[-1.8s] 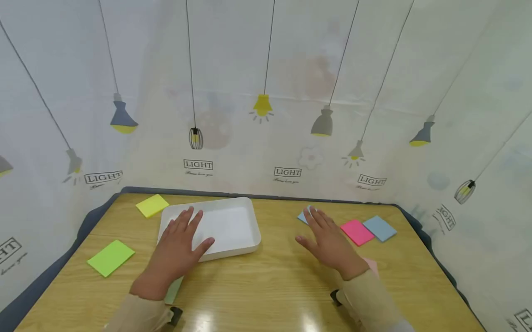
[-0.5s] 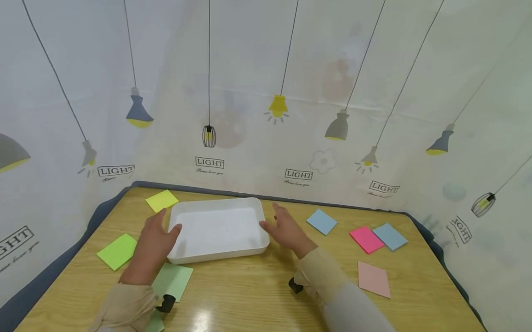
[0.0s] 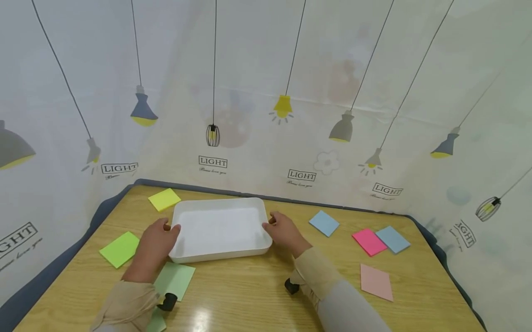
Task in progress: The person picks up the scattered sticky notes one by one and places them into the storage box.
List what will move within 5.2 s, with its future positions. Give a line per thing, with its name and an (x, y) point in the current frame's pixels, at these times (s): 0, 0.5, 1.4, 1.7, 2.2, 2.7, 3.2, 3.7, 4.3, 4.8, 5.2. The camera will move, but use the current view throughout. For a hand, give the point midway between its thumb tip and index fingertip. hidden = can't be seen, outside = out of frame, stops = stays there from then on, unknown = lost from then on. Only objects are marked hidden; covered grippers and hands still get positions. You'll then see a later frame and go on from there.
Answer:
white plastic storage tray: (220, 229) (221, 229) (229, 229) (236, 231) (244, 234) (253, 239) (259, 244) (265, 247) (273, 249) (278, 251) (278, 252)
left hand: (178, 220) (178, 225) (188, 227) (194, 229) (202, 231) (210, 235) (216, 238) (221, 240) (228, 242) (233, 239) (235, 234)
right hand: (267, 217) (266, 222) (273, 220) (279, 222) (286, 226) (295, 232) (302, 237) (307, 243) (314, 245) (321, 247) (323, 248)

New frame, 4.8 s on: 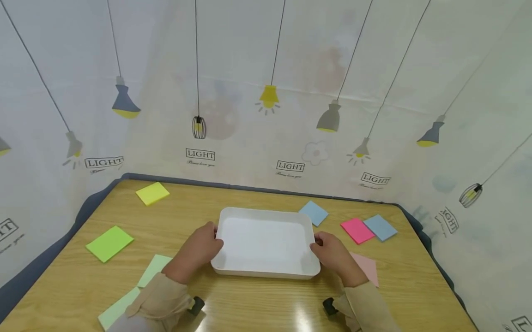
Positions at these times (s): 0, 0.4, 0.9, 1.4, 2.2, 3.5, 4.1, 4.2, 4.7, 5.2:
right hand: (309, 237) (311, 238) (312, 239) (312, 238) (317, 234) (346, 253) (348, 261) (348, 262) (351, 263) (352, 263)

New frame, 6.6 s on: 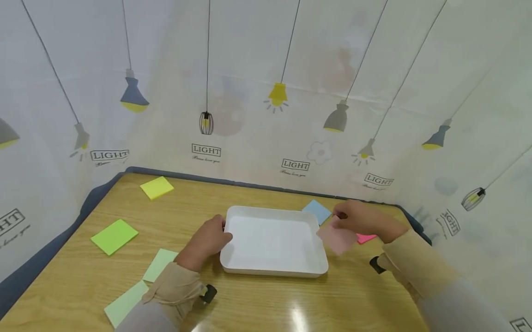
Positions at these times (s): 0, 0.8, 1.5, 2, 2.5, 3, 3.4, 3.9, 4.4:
pale pink sticky note pad: (338, 236) (280, 219) (257, 224) (244, 229) (241, 229) (241, 234) stops
right hand: (333, 221) (284, 207) (264, 213) (252, 217) stops

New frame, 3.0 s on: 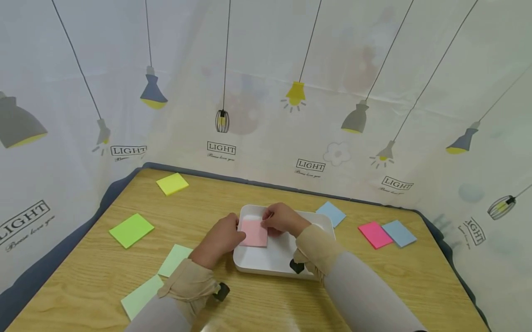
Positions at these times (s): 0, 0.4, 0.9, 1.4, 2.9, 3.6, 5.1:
right hand: (263, 221) (264, 221) (263, 222) (264, 221) (356, 213) (370, 222) (367, 234)

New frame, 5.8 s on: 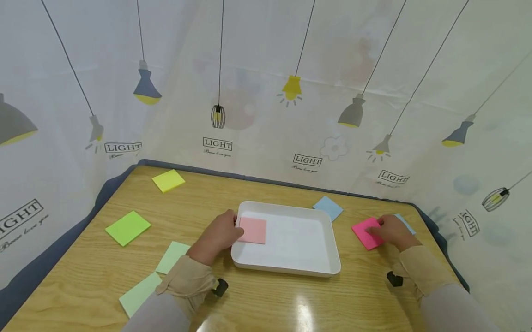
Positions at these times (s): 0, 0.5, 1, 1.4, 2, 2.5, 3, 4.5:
hot pink sticky note pad: (369, 233) (369, 232) (363, 219) (350, 205) (326, 202) (302, 204) (281, 211) (253, 224)
right hand: (368, 226) (368, 221) (362, 208) (352, 196) (330, 190) (306, 194) (288, 200) (262, 212)

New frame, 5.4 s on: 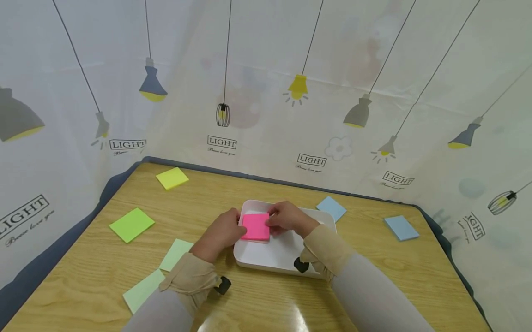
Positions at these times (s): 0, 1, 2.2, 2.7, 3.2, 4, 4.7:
right hand: (266, 217) (266, 219) (294, 200) (319, 194) (330, 198) (327, 205) (330, 212)

